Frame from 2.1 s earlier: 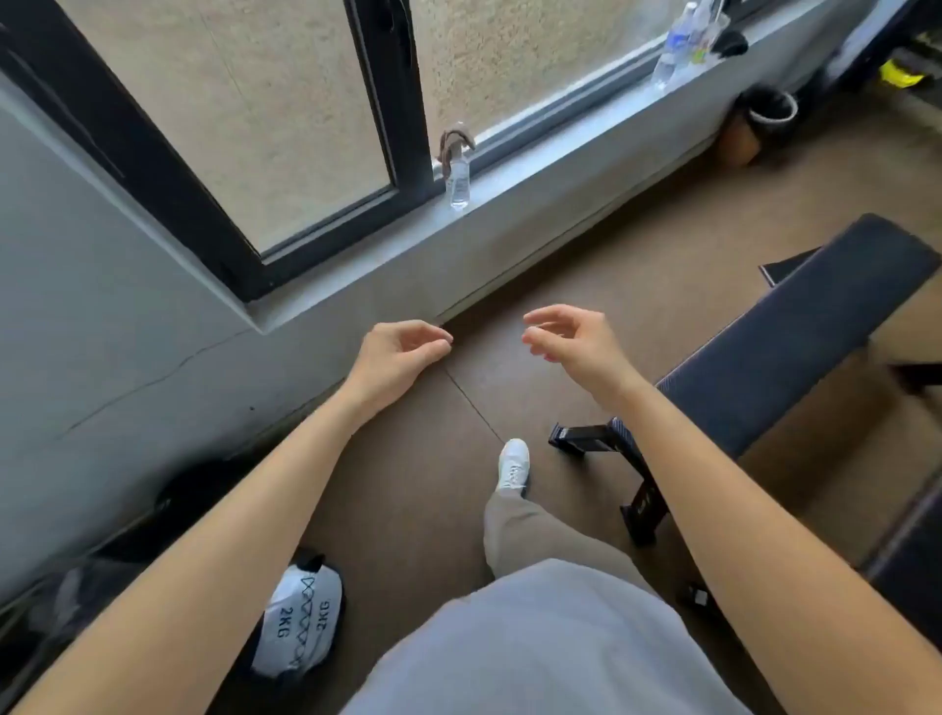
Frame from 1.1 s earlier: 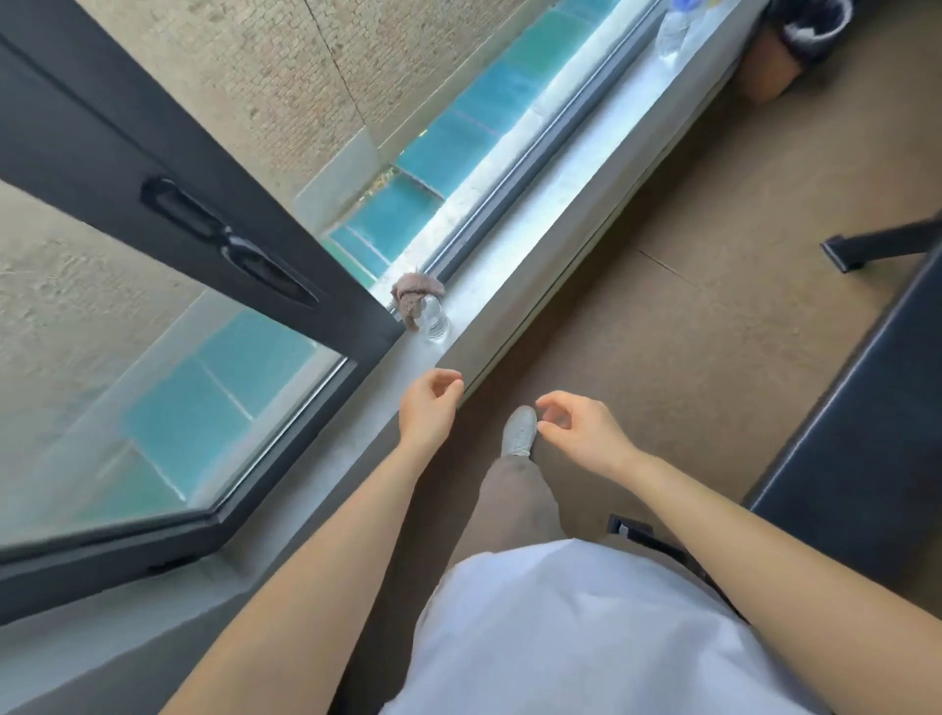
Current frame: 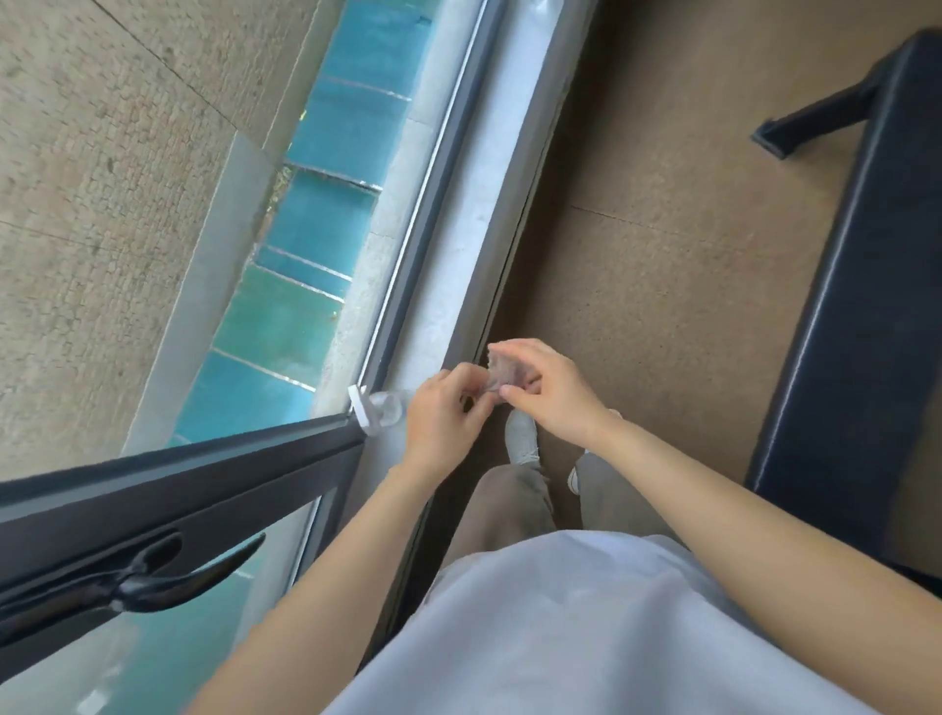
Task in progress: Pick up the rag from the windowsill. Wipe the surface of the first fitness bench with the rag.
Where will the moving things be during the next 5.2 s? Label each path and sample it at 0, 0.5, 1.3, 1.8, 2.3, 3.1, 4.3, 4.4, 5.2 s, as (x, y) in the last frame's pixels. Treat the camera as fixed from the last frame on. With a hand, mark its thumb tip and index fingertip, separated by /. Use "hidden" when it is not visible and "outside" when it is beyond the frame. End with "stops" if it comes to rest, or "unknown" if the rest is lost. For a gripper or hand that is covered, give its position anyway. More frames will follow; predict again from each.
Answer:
grey-pink cleaning rag: (505, 373) (724, 393) outside (811, 485) (795, 513) (844, 561) (794, 467) (812, 466) (879, 425)
left hand: (493, 391)/(481, 388) (704, 408)/(702, 388) outside (806, 453)/(820, 465) (791, 508)/(824, 510) (860, 560)/(891, 571) (789, 460)/(816, 463) (810, 460)/(839, 460) (885, 425)/(922, 418)
right hand: (503, 390)/(491, 351) (773, 417)/(772, 412) outside (792, 487)/(813, 492) (789, 516)/(808, 537) (851, 561)/(869, 582) (789, 472)/(816, 484) (811, 473)/(840, 484) (883, 431)/(914, 440)

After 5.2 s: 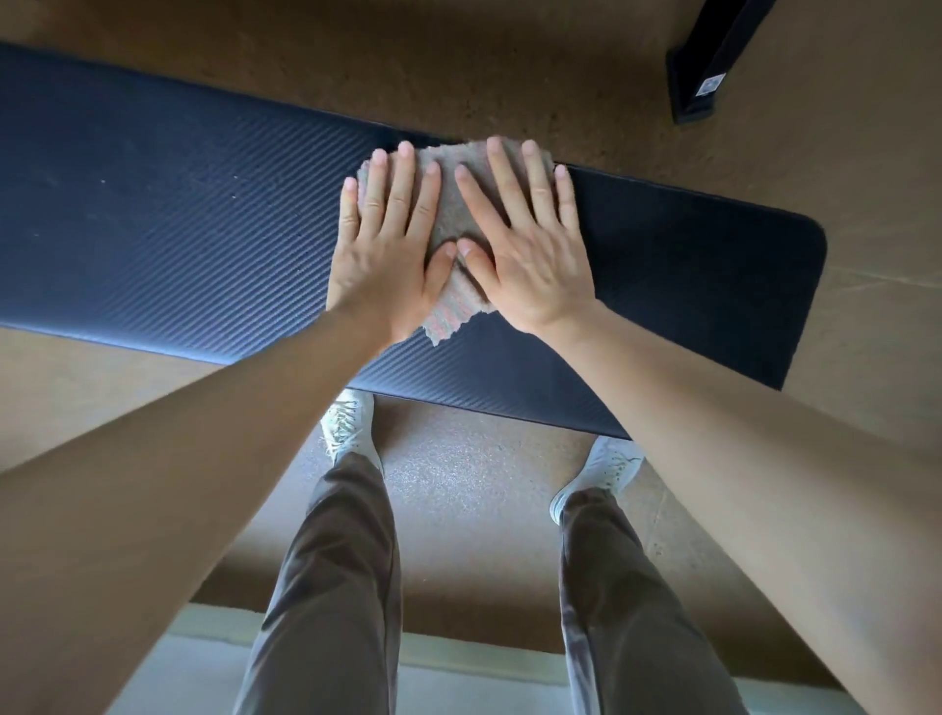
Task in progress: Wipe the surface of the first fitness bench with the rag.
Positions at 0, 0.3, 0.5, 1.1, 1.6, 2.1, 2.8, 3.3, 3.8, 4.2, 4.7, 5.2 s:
grey-pink cleaning rag: (450, 221) (458, 328) (457, 358) (332, 247) (280, 160) (281, 308) (249, 279) (107, 136) (98, 221) (104, 297) outside outside
left hand: (449, 235)/(419, 161) (457, 352)/(426, 282) (452, 401)/(417, 335) (327, 269)/(285, 195) (271, 164)/(240, 77) (272, 368)/(228, 296) (229, 321)/(212, 246) (63, 115)/(20, 32) (94, 280)/(55, 212) (93, 366)/(62, 301) outside outside
right hand: (463, 240)/(471, 170) (471, 356)/(480, 289) (480, 406)/(488, 340) (344, 274)/(356, 200) (285, 176)/(313, 101) (303, 362)/(297, 284) (271, 331)/(279, 256) (97, 134)/(110, 48) (117, 280)/(117, 202) (152, 356)/(127, 292) outside outside

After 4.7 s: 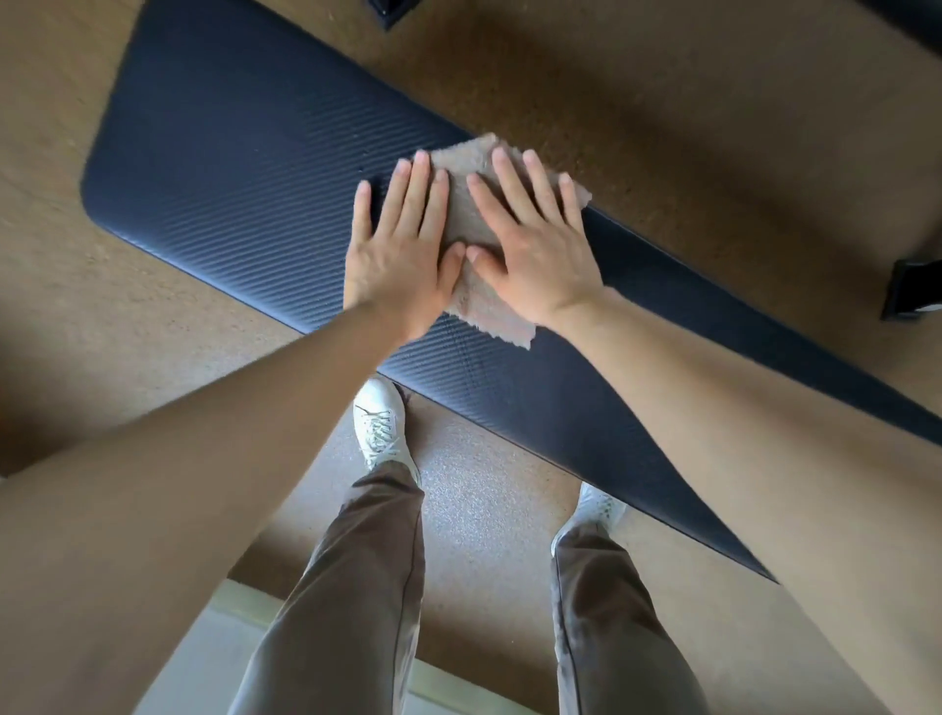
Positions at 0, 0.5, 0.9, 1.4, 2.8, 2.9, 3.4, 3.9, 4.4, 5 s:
grey-pink cleaning rag: (478, 229) (441, 210) (415, 328) (385, 294) (272, 245) (264, 232) (181, 39) (146, 162) (125, 157) (270, 63)
left hand: (457, 235)/(429, 167) (429, 255)/(401, 192) (408, 387)/(375, 326) (370, 341)/(344, 278) (243, 315)/(225, 245) (228, 284)/(214, 219) (154, 54)/outside (137, 235)/(93, 168) (108, 214)/(88, 164) (254, 54)/outside
right hand: (468, 246)/(479, 175) (450, 253)/(455, 192) (433, 388)/(426, 328) (383, 362)/(387, 299) (282, 316)/(275, 254) (274, 289)/(268, 228) (166, 32)/outside (142, 218)/(119, 157) (133, 206)/(111, 144) (255, 35)/(304, 41)

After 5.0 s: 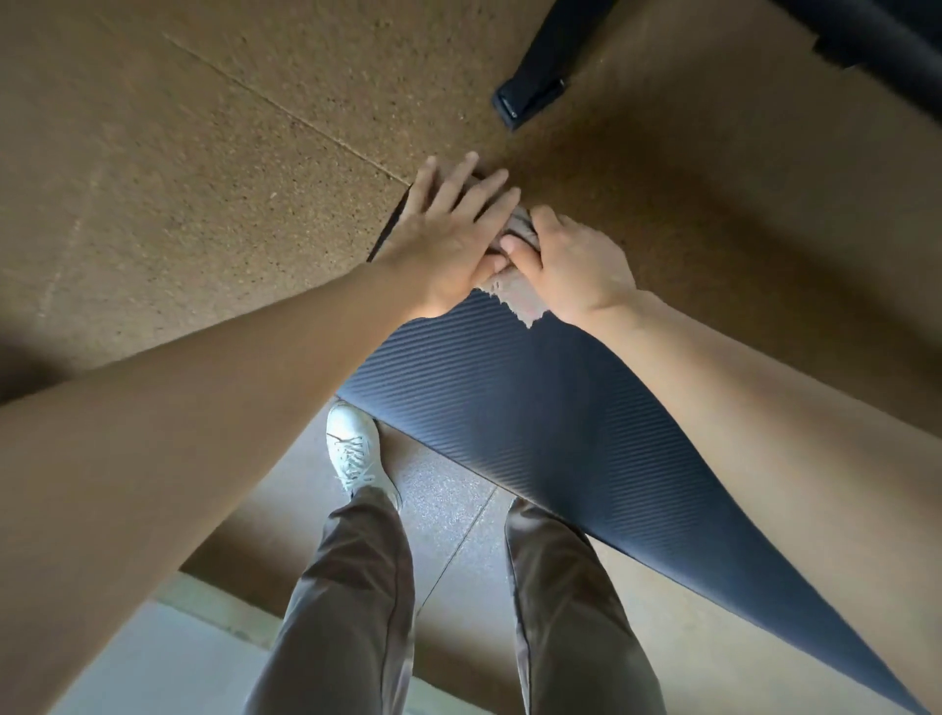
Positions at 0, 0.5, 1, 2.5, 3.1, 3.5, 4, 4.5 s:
grey-pink cleaning rag: (509, 251) (655, 339) (744, 413) outside outside outside outside outside
left hand: (502, 248)/(508, 179) (653, 333)/(638, 289) (744, 404)/(742, 355) outside outside outside outside outside
right hand: (508, 234)/(535, 225) (681, 317)/(691, 332) (767, 391)/(774, 349) outside outside outside outside outside

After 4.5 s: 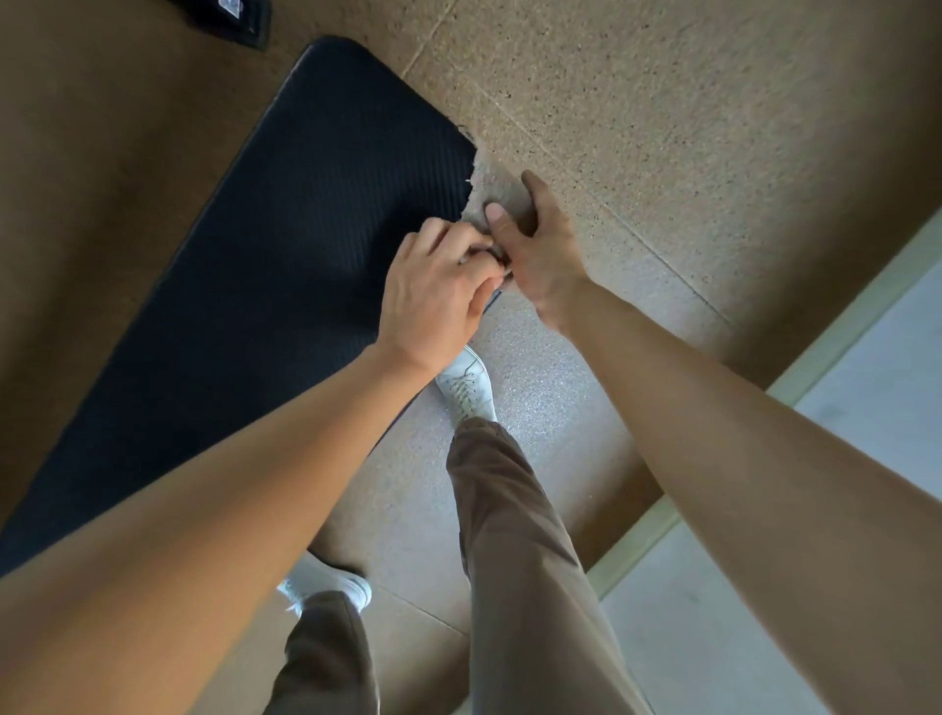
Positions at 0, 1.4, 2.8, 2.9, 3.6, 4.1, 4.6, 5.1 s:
grey-pink cleaning rag: (492, 199) (350, 459) (180, 656) (165, 676) outside outside outside outside
left hand: (487, 268)/(486, 274) (340, 491)/(383, 493) (156, 673)/(179, 698) (133, 698)/outside outside outside outside outside
right hand: (490, 208)/(525, 173) (347, 438)/(364, 427) (187, 669)/(211, 636) (168, 688)/(201, 648) outside outside outside outside

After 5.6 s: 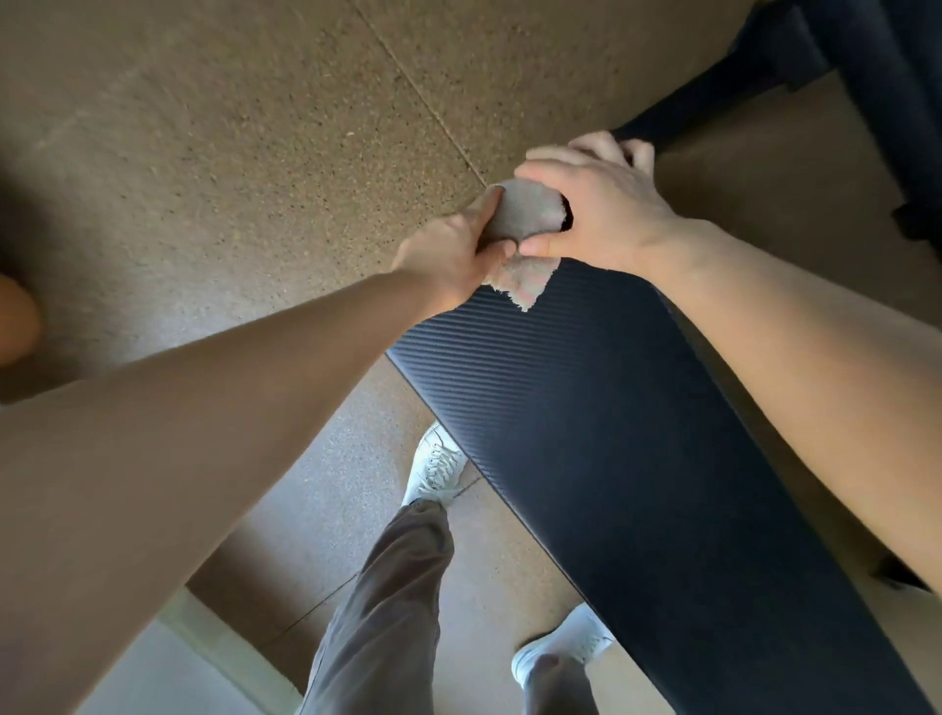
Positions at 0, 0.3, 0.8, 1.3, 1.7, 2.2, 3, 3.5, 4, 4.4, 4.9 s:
grey-pink cleaning rag: (521, 236) (575, 233) (629, 330) (566, 269) (617, 293) (758, 488) (714, 525) (543, 364) (456, 325) (568, 476) (690, 628)
left hand: (509, 240)/(496, 184) (567, 244)/(586, 161) (645, 384)/(674, 317) (543, 311)/(552, 234) (599, 330)/(613, 257) (743, 532)/(771, 469) (671, 565)/(708, 516) (502, 411)/(514, 340) (422, 390)/(414, 316) (532, 518)/(559, 462) (657, 662)/(686, 606)
right hand: (517, 243)/(516, 171) (574, 261)/(603, 203) (674, 416)/(712, 365) (568, 339)/(584, 276) (597, 359)/(637, 306) (733, 539)/(774, 503) (688, 558)/(721, 527) (521, 398)/(581, 344) (446, 389)/(483, 327) (548, 532)/(590, 487) (657, 669)/(708, 644)

